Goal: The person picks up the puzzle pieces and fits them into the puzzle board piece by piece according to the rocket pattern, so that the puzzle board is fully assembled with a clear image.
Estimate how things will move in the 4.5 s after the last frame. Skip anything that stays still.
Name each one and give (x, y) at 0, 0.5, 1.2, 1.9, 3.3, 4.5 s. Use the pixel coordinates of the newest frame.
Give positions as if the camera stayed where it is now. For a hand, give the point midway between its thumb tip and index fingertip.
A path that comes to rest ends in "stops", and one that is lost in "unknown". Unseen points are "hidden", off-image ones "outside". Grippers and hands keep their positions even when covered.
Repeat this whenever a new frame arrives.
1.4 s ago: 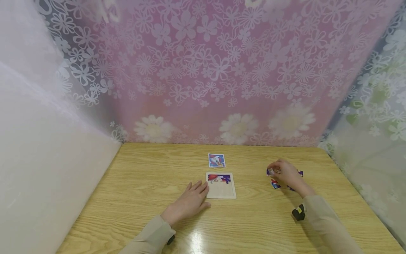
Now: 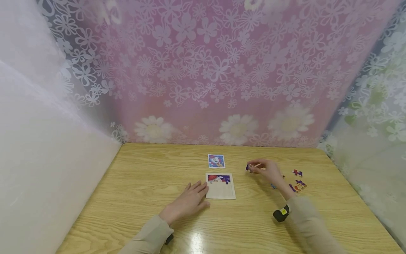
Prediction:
purple and white puzzle piece: (249, 168) (239, 170) (222, 176) (212, 183) stops
right hand: (253, 165) (243, 167) (225, 174) (215, 182) (218, 174) (268, 162)

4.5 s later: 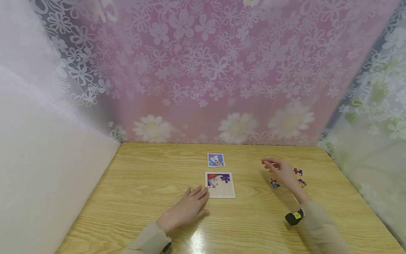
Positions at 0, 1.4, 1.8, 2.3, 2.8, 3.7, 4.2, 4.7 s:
white puzzle piece with dark spot: hidden (279, 172) (280, 169) (273, 166) (260, 165) (234, 173) (221, 180) (218, 183)
right hand: (267, 161) (281, 172) (282, 166) (276, 161) (263, 162) (236, 170) (224, 178) (222, 180)

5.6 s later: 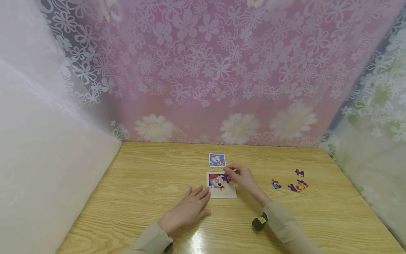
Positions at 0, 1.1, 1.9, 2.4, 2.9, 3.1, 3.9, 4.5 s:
red and purple puzzle piece: (299, 173) hidden (299, 173) (299, 172) (298, 169) (297, 168) (281, 162) (268, 161)
right hand: (228, 169) (277, 159) (301, 165) (300, 173) (301, 169) (301, 166) (288, 159) (275, 159)

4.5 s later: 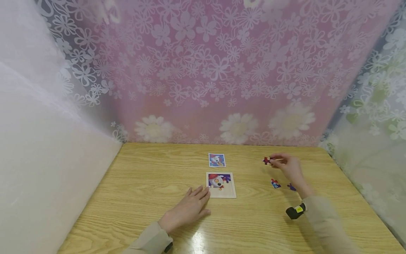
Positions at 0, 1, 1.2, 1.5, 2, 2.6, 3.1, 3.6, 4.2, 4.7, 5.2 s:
red and purple puzzle piece: (267, 161) (239, 174) (234, 176) (228, 181) stops
right hand: (274, 158) (245, 172) (241, 174) (235, 179) (233, 181) (230, 182) (237, 170) (257, 168) (278, 177) (276, 182) (275, 182)

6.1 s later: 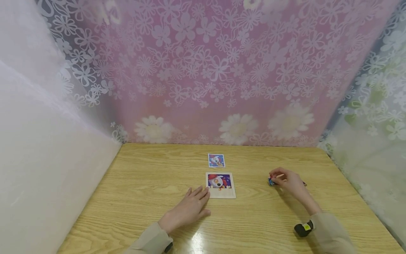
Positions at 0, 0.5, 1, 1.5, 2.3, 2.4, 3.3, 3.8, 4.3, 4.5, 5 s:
blue and red puzzle piece: (271, 181) (262, 176) (245, 179) (228, 181) (213, 191) stops
right hand: (275, 176) (265, 172) (248, 174) (231, 177) (216, 186) (216, 187) (221, 176) (237, 171) (263, 168) (273, 167) (292, 176)

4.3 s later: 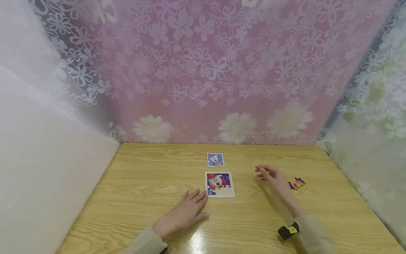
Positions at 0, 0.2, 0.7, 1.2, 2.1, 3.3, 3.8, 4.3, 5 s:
purple and orange puzzle piece: hidden hidden (291, 186) (291, 185) (287, 186) (255, 174) (236, 178) (222, 187) (219, 190)
right hand: (262, 167) (272, 166) (291, 175) (294, 184) (291, 186) (260, 170) (241, 175) (227, 183) (222, 188)

